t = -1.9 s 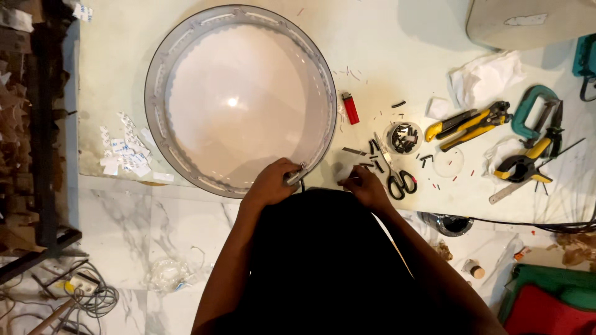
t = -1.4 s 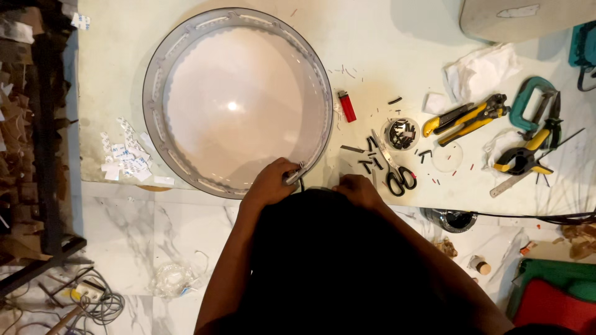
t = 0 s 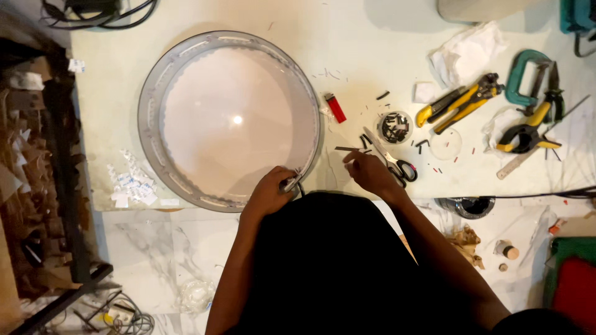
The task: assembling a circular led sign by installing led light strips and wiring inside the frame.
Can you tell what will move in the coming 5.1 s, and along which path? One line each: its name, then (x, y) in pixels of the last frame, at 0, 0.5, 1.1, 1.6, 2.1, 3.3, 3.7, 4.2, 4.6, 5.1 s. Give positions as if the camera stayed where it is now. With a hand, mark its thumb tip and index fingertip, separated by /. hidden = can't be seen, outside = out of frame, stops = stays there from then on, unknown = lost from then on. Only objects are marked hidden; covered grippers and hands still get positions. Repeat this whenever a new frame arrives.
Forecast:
right hand: (349, 166)/(344, 162) (320, 163)/(319, 159) (295, 171)/(291, 174) (297, 173)/(299, 173) (303, 173)/(299, 175) (308, 175)/(299, 171) (304, 173)/(297, 171) (296, 176)/(296, 176) (293, 170)/(298, 172) (291, 169)/(296, 167)

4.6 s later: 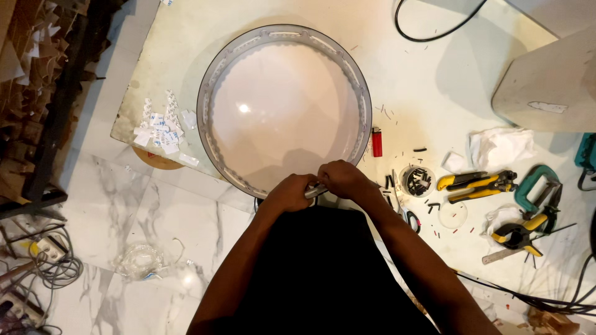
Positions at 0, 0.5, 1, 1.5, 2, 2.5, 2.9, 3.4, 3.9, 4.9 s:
small white glue bottle: hidden hidden hidden hidden hidden (347, 190) (346, 193) (366, 196) (380, 180) (360, 164)
right hand: (320, 179)/(323, 182) (319, 176)/(323, 176) (315, 180)/(321, 179) (314, 175)/(319, 177) (330, 162)/(328, 156) (342, 194)/(356, 202) (335, 197)/(352, 202) (366, 202)/(364, 184) (389, 176)/(379, 182) (363, 164)/(351, 165)

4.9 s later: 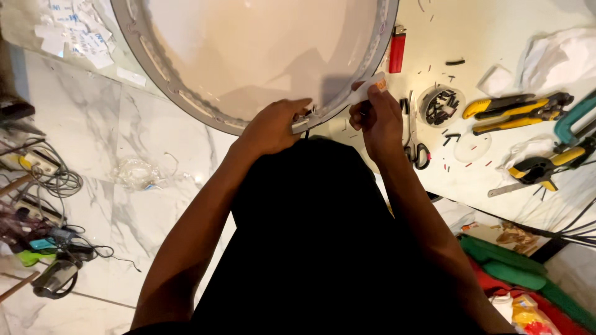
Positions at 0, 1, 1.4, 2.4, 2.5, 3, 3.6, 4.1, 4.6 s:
round LED sign frame: (254, 17) (257, 25) (258, 29) (255, 2) (255, 1) stops
small white glue bottle: (369, 88) (361, 89) (328, 112) (327, 115) (328, 115) (323, 118) (393, 110) (396, 114) (399, 112)
left hand: (299, 134)/(312, 102) (301, 135)/(316, 90) (303, 136)/(314, 90) (305, 135)/(320, 93) (305, 135)/(319, 92) (305, 135)/(317, 91) (304, 134)/(321, 94) (304, 133)/(325, 88) (305, 134)/(324, 89)
right hand: (374, 88)/(356, 88) (360, 89)/(346, 91) (320, 115)/(323, 107) (323, 119)/(323, 105) (322, 121)/(321, 106) (318, 123)/(317, 109) (402, 109)/(383, 106) (409, 110)/(390, 107) (411, 108)/(393, 106)

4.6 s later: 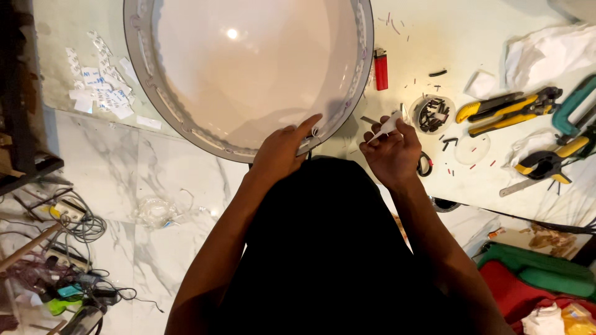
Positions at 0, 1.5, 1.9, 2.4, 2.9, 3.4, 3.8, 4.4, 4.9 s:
round LED sign frame: (249, 44) (253, 45) (268, 42) stops
left hand: (305, 155)/(317, 113) (304, 157)/(319, 115) (311, 154)/(325, 115) (312, 154)/(325, 114) (316, 158)/(323, 117) (330, 139)/(327, 131) (329, 133)/(323, 133) (321, 141)/(326, 135) (320, 135)/(329, 131)
right hand: (399, 120)/(383, 120) (389, 117)/(373, 118) (401, 116)/(384, 116) (404, 112)/(389, 111) (395, 111)/(378, 110) stops

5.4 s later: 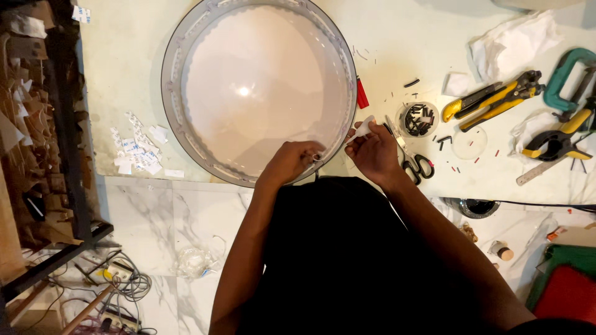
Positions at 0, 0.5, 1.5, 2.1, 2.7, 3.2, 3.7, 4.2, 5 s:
small white glue bottle: (364, 128) (363, 128) (362, 127) (363, 127) (364, 127) (364, 128) (363, 130) (352, 135) (345, 141)
left hand: (311, 159)/(323, 152) (314, 158)/(318, 154) (314, 161)/(322, 160) (316, 158)/(321, 158) (313, 166)/(322, 155) (317, 176)/(319, 151) stops
right hand: (370, 122)/(356, 124) (370, 122)/(355, 124) (368, 122)/(353, 123) (367, 123)/(354, 124) (369, 123)/(355, 124) (369, 125)/(355, 126) (368, 128)/(354, 130) (346, 135)/(346, 142) (338, 143)/(348, 151)

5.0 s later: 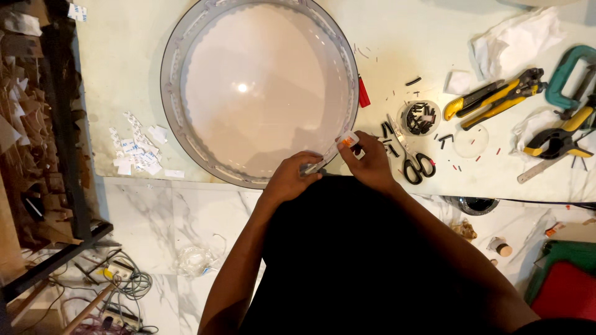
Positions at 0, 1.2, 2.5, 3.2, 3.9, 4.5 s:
small white glue bottle: (346, 141) (370, 128) (358, 135) (353, 138) stops
right hand: (340, 143)/(349, 151) (367, 127)/(360, 131) (353, 137)/(353, 145) (346, 139)/(347, 145) (345, 142)/(350, 151) (344, 143)/(350, 150)

